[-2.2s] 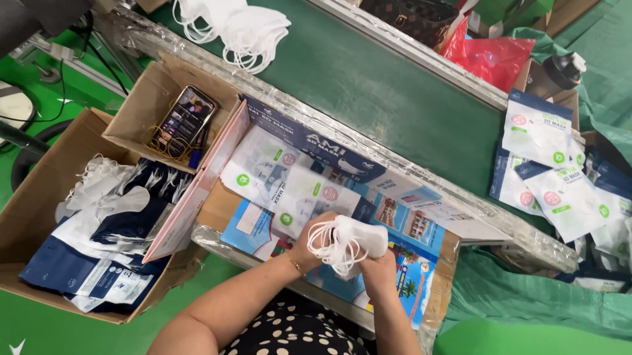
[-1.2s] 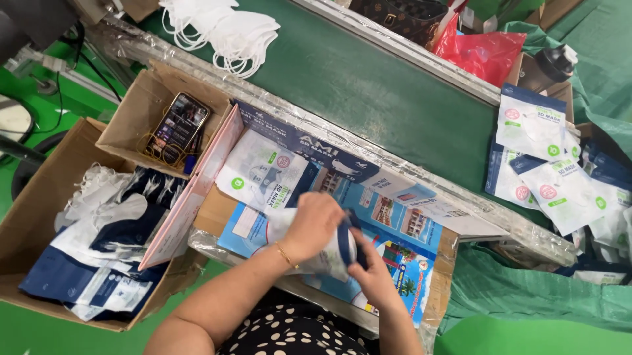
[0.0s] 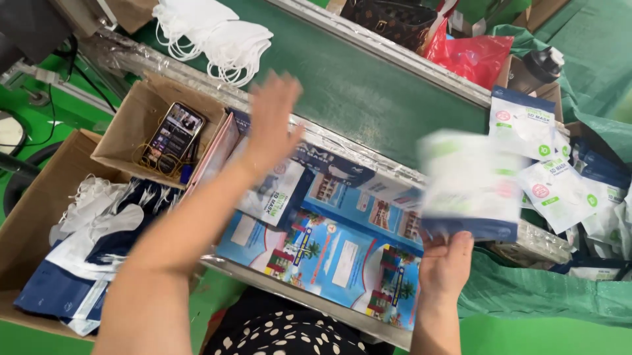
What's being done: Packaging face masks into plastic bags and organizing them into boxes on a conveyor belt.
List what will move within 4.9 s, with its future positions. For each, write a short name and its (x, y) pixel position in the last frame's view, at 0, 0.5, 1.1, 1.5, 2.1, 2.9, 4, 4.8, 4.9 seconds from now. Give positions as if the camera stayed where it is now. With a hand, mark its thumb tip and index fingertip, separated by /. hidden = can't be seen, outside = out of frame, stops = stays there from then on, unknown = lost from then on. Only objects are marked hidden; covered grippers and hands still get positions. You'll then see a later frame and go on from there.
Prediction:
white and navy mask pouch: (470, 185) (507, 168) stops
stack of white face masks: (237, 47) (320, 60) (349, 233) (350, 241) (389, 241) (382, 235) (376, 235) (348, 286) hidden
white and navy mask pouch: (274, 190) (274, 190) (274, 190) (274, 190) (263, 180) (258, 179) (303, 211) (286, 250) (293, 251)
left hand: (305, 126)/(294, 82) (300, 73)/(299, 65) (324, 254)/(346, 212) (333, 252)/(350, 219) (294, 207)/(292, 188) (298, 202)/(296, 196) (347, 241)/(339, 240) (346, 254)/(343, 252) (340, 242)/(338, 241)
right hand: (465, 231)/(460, 212) (386, 250)/(379, 241) (339, 257)/(367, 225) (334, 258)/(347, 236) (399, 240)/(388, 244) (408, 239)/(392, 230) (364, 237)/(371, 232) (345, 291)/(342, 279) (343, 282)/(340, 276)

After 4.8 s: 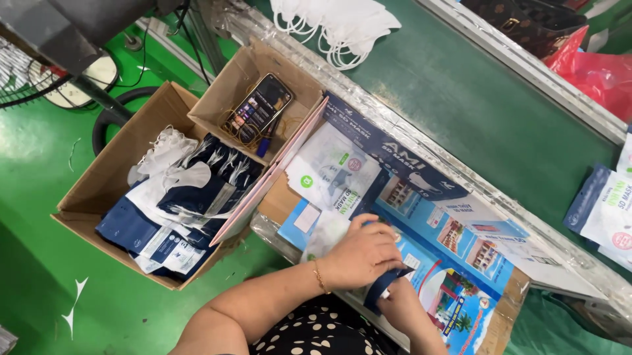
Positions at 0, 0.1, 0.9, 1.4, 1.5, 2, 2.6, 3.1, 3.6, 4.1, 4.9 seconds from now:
white and navy mask pouch: (336, 242) (342, 245) (349, 278) (359, 283) (362, 284) (373, 267) (568, 175) stops
stack of white face masks: (357, 25) (357, 25) (357, 25) (357, 25) (357, 25) (357, 25) (383, 57) (414, 250) (414, 257) (411, 257) (422, 281)
left hand: (397, 263)/(393, 260) (393, 248)/(391, 247) (377, 270)/(371, 262) (382, 278)/(381, 268) (382, 280)/(379, 268) (380, 244)/(375, 239) (380, 71)/(378, 57) (386, 258)/(397, 247) (387, 250)/(410, 238) (387, 254)/(407, 243) (377, 234)/(388, 219)
right hand: (378, 296)/(377, 284) (378, 286)/(376, 280) (377, 282)/(381, 271) (386, 275)/(386, 269) (386, 274)/(389, 268) (424, 274)/(421, 269) (385, 255)/(388, 252) (414, 265)/(417, 245) (398, 269)/(424, 244) (394, 268)/(447, 245) (425, 286)/(428, 275)

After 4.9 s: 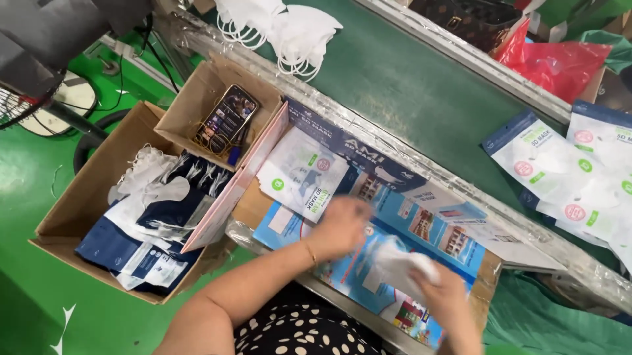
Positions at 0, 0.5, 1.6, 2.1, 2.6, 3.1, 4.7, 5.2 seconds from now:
stack of white face masks: (405, 268) (410, 271) (401, 243) (391, 253) hidden hidden hidden hidden
white and navy mask pouch: (304, 176) (310, 175) (379, 212) (386, 259) (392, 266) (416, 280) outside hidden
pile of filled mask pouches: (606, 168) (606, 168) (606, 168) (606, 168) (606, 168) (606, 168) outside outside
left hand: (360, 229)/(369, 212) (342, 207)/(343, 196) (372, 239)/(368, 234) (383, 234)/(383, 222) (376, 242)/(375, 231) (372, 251)/(374, 242) unknown
right hand: (413, 274)/(415, 263) (438, 267)/(430, 269) (386, 237)/(395, 234) (372, 268)/(373, 254) (377, 266)/(380, 255) (380, 267)/(384, 260) (566, 142)/(582, 129) (593, 258)/(613, 246)

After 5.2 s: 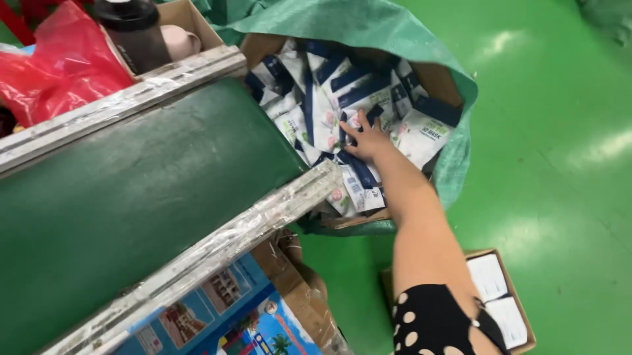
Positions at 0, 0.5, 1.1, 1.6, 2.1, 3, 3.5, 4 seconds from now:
pile of filled mask pouches: (360, 118) (363, 149) (362, 121) (375, 132) stops
large cardboard box in green sack: (355, 123) (366, 147) (375, 125) (383, 120) (376, 124) (391, 180) (360, 289) (360, 289)
right hand: (345, 147)/(342, 123) (335, 231)/(318, 196) (344, 176)/(310, 166) (313, 204)/(290, 199) (344, 236)/(334, 229) (389, 313)/(368, 270) unknown

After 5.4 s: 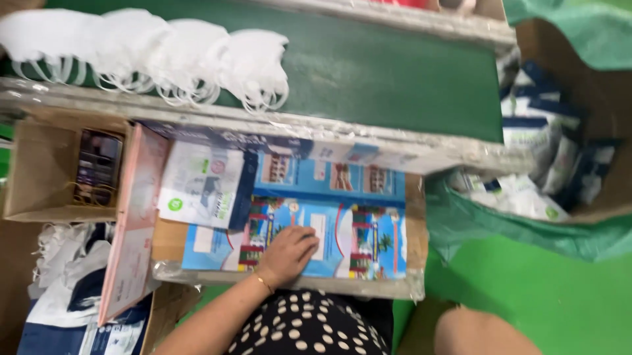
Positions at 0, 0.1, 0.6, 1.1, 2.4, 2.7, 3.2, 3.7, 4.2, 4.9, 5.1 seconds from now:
stack of white face masks: (255, 64) (255, 64) (255, 64) (254, 68) (302, 210) (301, 229) (316, 235) (408, 220) (277, 222) (305, 214) hidden
white and navy mask pouch: (205, 184) (205, 184) (205, 184) (205, 184) (205, 184) (205, 184) (184, 192) (193, 192) (237, 190) (275, 246) (276, 243)
left hand: (315, 251)/(316, 243) (311, 246)/(312, 239) (308, 243)/(308, 235) (273, 104)/(256, 71) (290, 236)/(303, 183) (289, 221)/(305, 191) (242, 203)/(241, 186) (230, 190)/(223, 191) (283, 216)/(278, 202) (285, 202)/(281, 193) (287, 204)/(284, 205)
right hand: outside/(613, 222) outside/(566, 179) (462, 154)/(403, 125) (350, 241)/(358, 240) (302, 232)/(325, 190) (299, 229)/(307, 197) (333, 238)/(333, 228) (372, 200)/(368, 200) (289, 220)/(296, 207) (303, 227)/(300, 221) (302, 239)/(298, 228)

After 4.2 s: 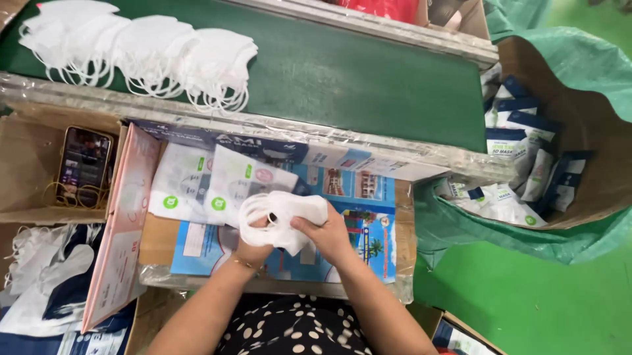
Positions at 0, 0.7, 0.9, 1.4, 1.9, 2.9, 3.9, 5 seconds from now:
stack of white face masks: (286, 219) (311, 214) hidden hidden hidden hidden hidden hidden
white and navy mask pouch: (249, 185) (282, 244) (283, 240) (289, 249) (297, 242) (509, 100) stops
stack of white face masks: (217, 64) (217, 64) (217, 64) (217, 64) (217, 64) (348, 193) (325, 222) (341, 214)
white and navy mask pouch: (182, 182) (182, 182) (182, 182) (182, 182) (182, 182) (182, 182) (182, 182) (217, 190)
left hand: (287, 217)/(283, 203) (291, 203)/(288, 193) (292, 205)/(289, 206) (298, 220)/(297, 216) (309, 216)/(301, 212) (327, 203)/(329, 172) (308, 237)/(322, 188) (257, 189)/(248, 192)
right hand: (293, 221)/(299, 208) (304, 229)/(302, 224) (303, 241)/(300, 230) (306, 224)/(307, 222) (317, 218)/(315, 212) (353, 202)/(359, 187) (308, 231)/(329, 191) (335, 226)/(337, 213)

